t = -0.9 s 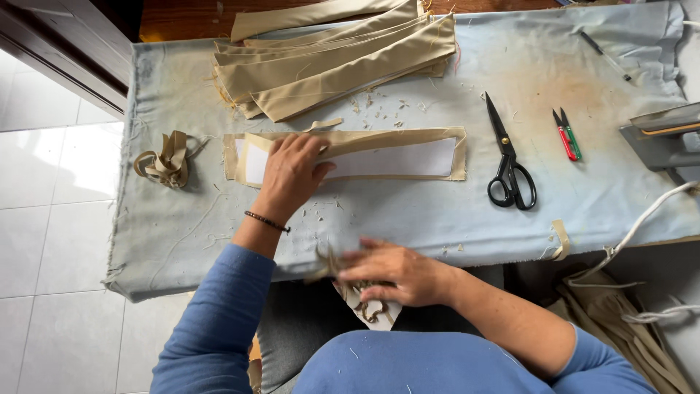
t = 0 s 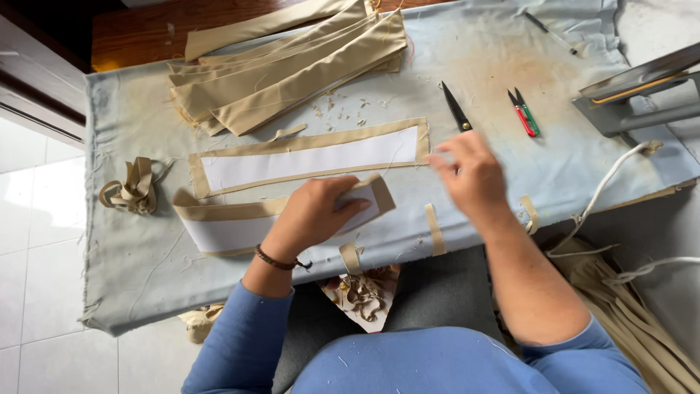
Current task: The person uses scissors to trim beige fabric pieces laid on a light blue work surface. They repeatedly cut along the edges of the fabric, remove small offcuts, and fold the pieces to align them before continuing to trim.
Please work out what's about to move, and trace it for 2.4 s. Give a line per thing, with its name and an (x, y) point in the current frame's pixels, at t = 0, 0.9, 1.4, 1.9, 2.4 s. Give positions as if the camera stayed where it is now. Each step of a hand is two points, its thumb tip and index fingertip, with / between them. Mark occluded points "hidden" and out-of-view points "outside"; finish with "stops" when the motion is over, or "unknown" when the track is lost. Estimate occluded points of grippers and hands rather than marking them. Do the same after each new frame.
black tailor's scissors: (465, 125) (393, 230) (395, 225) stops
left hand: (362, 207)/(359, 197) (330, 178)/(325, 175) (339, 177)/(335, 174) (342, 176)/(335, 180) (348, 180)/(340, 182)
right hand: (424, 168)/(435, 157) (412, 279)/(417, 267) (406, 266)/(418, 264) (404, 267)/(419, 266) (400, 261)/(417, 264)

